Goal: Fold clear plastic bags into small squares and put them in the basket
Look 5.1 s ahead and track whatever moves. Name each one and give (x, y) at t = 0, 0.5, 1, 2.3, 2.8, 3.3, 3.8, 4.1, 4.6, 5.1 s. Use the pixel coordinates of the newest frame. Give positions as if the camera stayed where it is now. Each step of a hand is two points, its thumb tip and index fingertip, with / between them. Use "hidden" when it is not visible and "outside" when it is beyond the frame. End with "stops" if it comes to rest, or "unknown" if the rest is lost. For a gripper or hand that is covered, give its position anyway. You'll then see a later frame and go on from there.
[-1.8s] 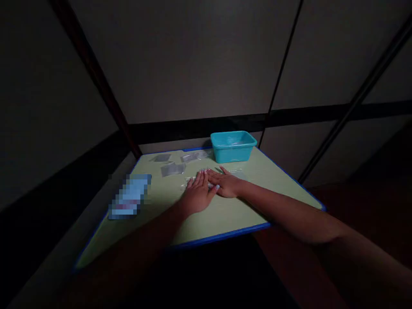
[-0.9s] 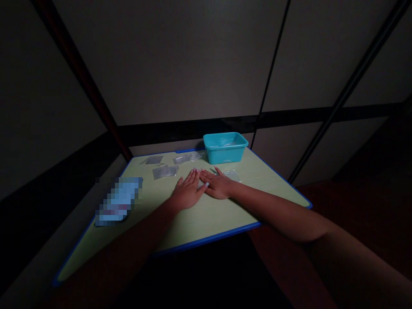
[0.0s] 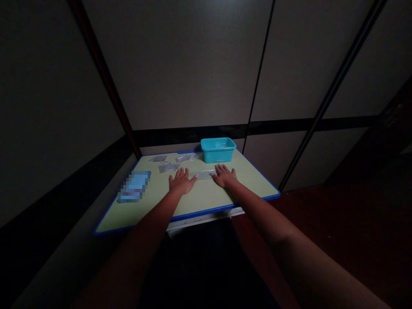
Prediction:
left hand: (197, 175)/(187, 168) (192, 174)/(181, 170) (193, 173)/(186, 158) (196, 176)/(191, 163) (196, 175)/(188, 169) unknown

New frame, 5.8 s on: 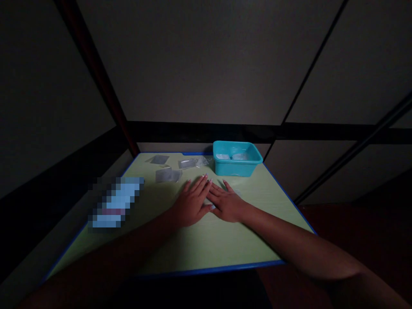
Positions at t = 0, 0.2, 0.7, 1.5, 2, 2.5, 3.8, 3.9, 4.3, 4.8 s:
clear plastic bag: (208, 199) (208, 199) (208, 199) (208, 199) (208, 199) (215, 197) stops
left hand: (212, 205)/(212, 183) (214, 210)/(210, 186) (212, 208)/(205, 188) (211, 221)/(219, 198) (209, 211)/(210, 207) (205, 205)/(198, 210) (209, 211)/(210, 205) stops
right hand: (208, 208)/(201, 189) (209, 210)/(201, 192) (212, 210)/(207, 187) (231, 206)/(222, 185) (231, 203)/(225, 202) (237, 191)/(234, 186) unknown

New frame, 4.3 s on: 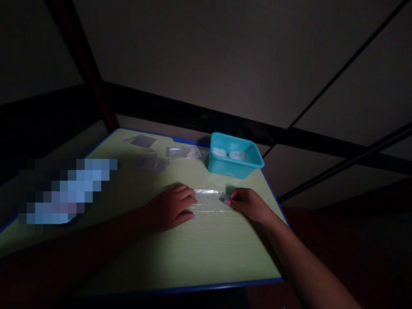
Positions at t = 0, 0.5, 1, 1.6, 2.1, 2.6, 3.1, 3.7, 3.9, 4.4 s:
left hand: (193, 214)/(196, 206) (193, 214)/(198, 206) (192, 214)/(198, 206) (192, 217)/(201, 207) (192, 235)/(208, 209) (193, 236)/(208, 210) (195, 234)/(205, 212) stops
right hand: (226, 202)/(231, 203) (230, 192)/(235, 195) (226, 196)/(228, 185) (231, 190)/(232, 183) (234, 184)/(236, 180) (234, 187)/(238, 185) (228, 194)/(234, 194) (233, 187)/(237, 191) (233, 184)/(238, 189) (232, 184)/(238, 187)

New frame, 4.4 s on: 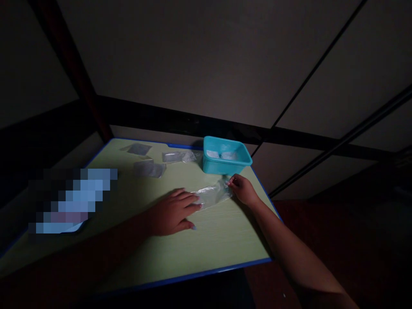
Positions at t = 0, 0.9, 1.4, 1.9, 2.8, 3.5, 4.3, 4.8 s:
clear plastic bag: (208, 197) (205, 193) (188, 196) (202, 193) (196, 202) (192, 203) (186, 211) (187, 206)
left hand: (194, 228)/(203, 208) (196, 226)/(202, 209) (196, 226)/(200, 212) (196, 228)/(202, 209) (196, 228)/(202, 212) (194, 211)/(198, 206) (193, 192)/(190, 196) (188, 202)/(185, 202)
right hand: (226, 182)/(231, 185) (210, 173)/(213, 171) (171, 187)/(174, 186) (222, 172)/(223, 171) (205, 194)/(197, 177) (203, 201)/(190, 182) (178, 236)/(189, 182) (190, 231)/(195, 180)

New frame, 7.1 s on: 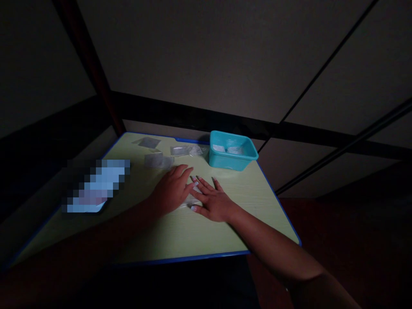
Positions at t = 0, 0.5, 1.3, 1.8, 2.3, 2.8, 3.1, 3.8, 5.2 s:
left hand: (193, 183)/(194, 171) (212, 204)/(204, 180) (197, 203)/(186, 185) (190, 203)/(185, 185) (193, 204)/(183, 186) (195, 205)/(186, 185) (194, 204)/(185, 185) (197, 180)/(199, 164) (189, 171)/(189, 184)
right hand: (192, 210)/(187, 189) (197, 209)/(191, 183) (194, 207)/(194, 180) (189, 208)/(184, 186) (192, 206)/(195, 183) (195, 205)/(201, 181) (194, 204)/(200, 181) (195, 190)/(191, 171) (204, 187)/(201, 183)

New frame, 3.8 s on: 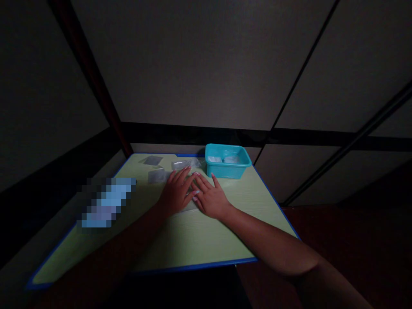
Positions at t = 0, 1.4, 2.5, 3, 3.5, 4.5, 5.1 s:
left hand: (195, 190)/(196, 175) (186, 182)/(187, 195) (168, 172)/(165, 185) (156, 167)/(176, 165) (178, 174)/(170, 160) (196, 214)/(195, 178) (198, 204)/(195, 181)
right hand: (194, 199)/(189, 182) (203, 196)/(200, 193) (205, 193)/(200, 185) (209, 182)/(210, 163) (219, 173)/(222, 155) (197, 204)/(194, 182) (201, 204)/(199, 185)

